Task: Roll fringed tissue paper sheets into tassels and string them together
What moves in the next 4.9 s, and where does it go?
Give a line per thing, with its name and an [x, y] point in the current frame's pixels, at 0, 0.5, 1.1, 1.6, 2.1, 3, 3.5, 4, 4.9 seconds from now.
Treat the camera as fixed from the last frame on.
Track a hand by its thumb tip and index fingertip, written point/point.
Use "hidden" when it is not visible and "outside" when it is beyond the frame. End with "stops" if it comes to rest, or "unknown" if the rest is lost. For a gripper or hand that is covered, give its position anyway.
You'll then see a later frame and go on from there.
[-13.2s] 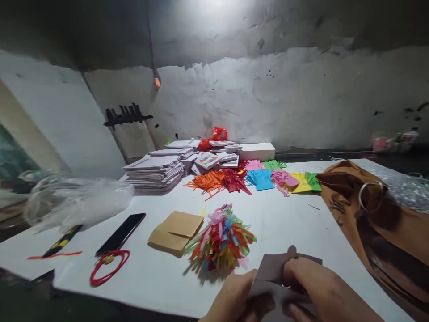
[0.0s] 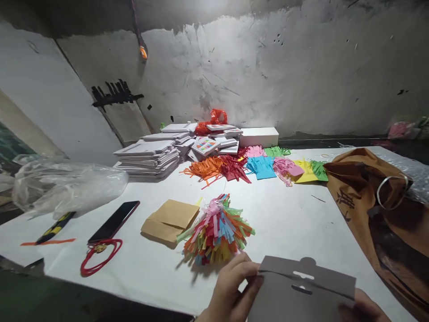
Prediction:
white cardboard packaging sleeve with window: [302, 297] [295, 305] [302, 309] [310, 307] [293, 306] [295, 300] [289, 299] [289, 299] [286, 302]
left hand: [258, 282]/[262, 284] [256, 274]/[254, 287] [260, 277]/[272, 274] [275, 272]/[285, 279] [282, 257]/[301, 260] [285, 249]/[304, 248] [282, 246]/[301, 244] [283, 247]/[302, 244] [287, 246]/[306, 244]

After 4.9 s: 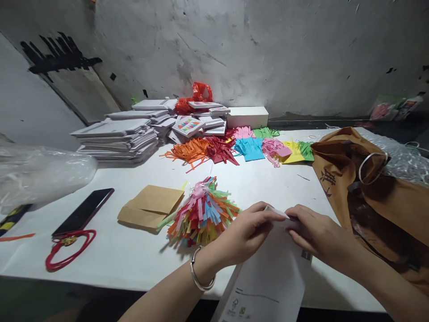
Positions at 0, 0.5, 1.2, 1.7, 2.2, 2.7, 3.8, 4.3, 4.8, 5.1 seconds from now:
white cardboard packaging sleeve with window: [268, 276] [269, 275] [260, 273] [162, 314] outside [51, 310] [33, 321] [36, 319] [80, 299] [88, 287]
folded brown sticker backing sheet: [151, 207] [151, 207] [151, 207] [151, 207] [151, 207] [147, 220] [114, 250] [119, 250] [147, 233] [143, 205]
left hand: [271, 225]/[290, 222] [273, 224]/[293, 222] [244, 214]/[243, 231] [115, 266]/[140, 271] [35, 299]/outside [108, 213]/[114, 210] [64, 236]/[79, 241] [66, 234]/[88, 235] [98, 217]/[106, 222] [93, 200]/[92, 195]
right hand: [293, 227]/[285, 222] [288, 236]/[292, 232] [299, 259]/[308, 278] unknown

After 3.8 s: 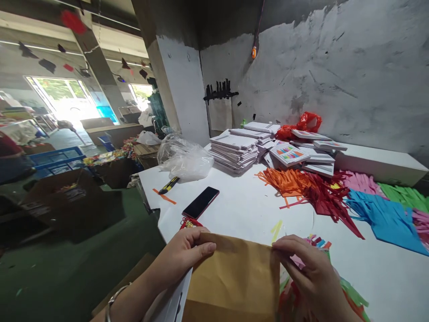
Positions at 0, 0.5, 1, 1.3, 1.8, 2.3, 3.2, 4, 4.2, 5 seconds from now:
white cardboard packaging sleeve with window: [173, 302] [174, 301] [190, 295] [198, 288] outside outside outside outside outside outside
multicolored tissue tassel bundle: [322, 282] [322, 282] [322, 282] [322, 282] [322, 282] [322, 282] [322, 282] [322, 282] [322, 282] outside
folded brown sticker backing sheet: [233, 279] [232, 278] [244, 262] [246, 225] [245, 220] stops
left hand: [220, 245]/[218, 250] [222, 245]/[224, 247] [228, 227]/[225, 231] [231, 209]/[224, 198] unknown
right hand: [281, 252]/[271, 251] [285, 259]/[271, 252] [288, 255]/[281, 257] [289, 275]/[285, 262] outside unknown

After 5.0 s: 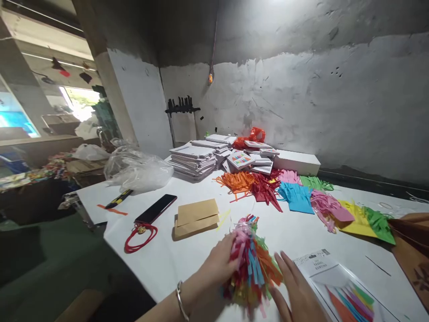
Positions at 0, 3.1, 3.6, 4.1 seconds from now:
white cardboard packaging sleeve with window: [339, 291] [336, 320] [354, 306] [352, 321]
left hand: [240, 259]/[242, 236] [288, 277]/[280, 243] outside outside/[338, 316]

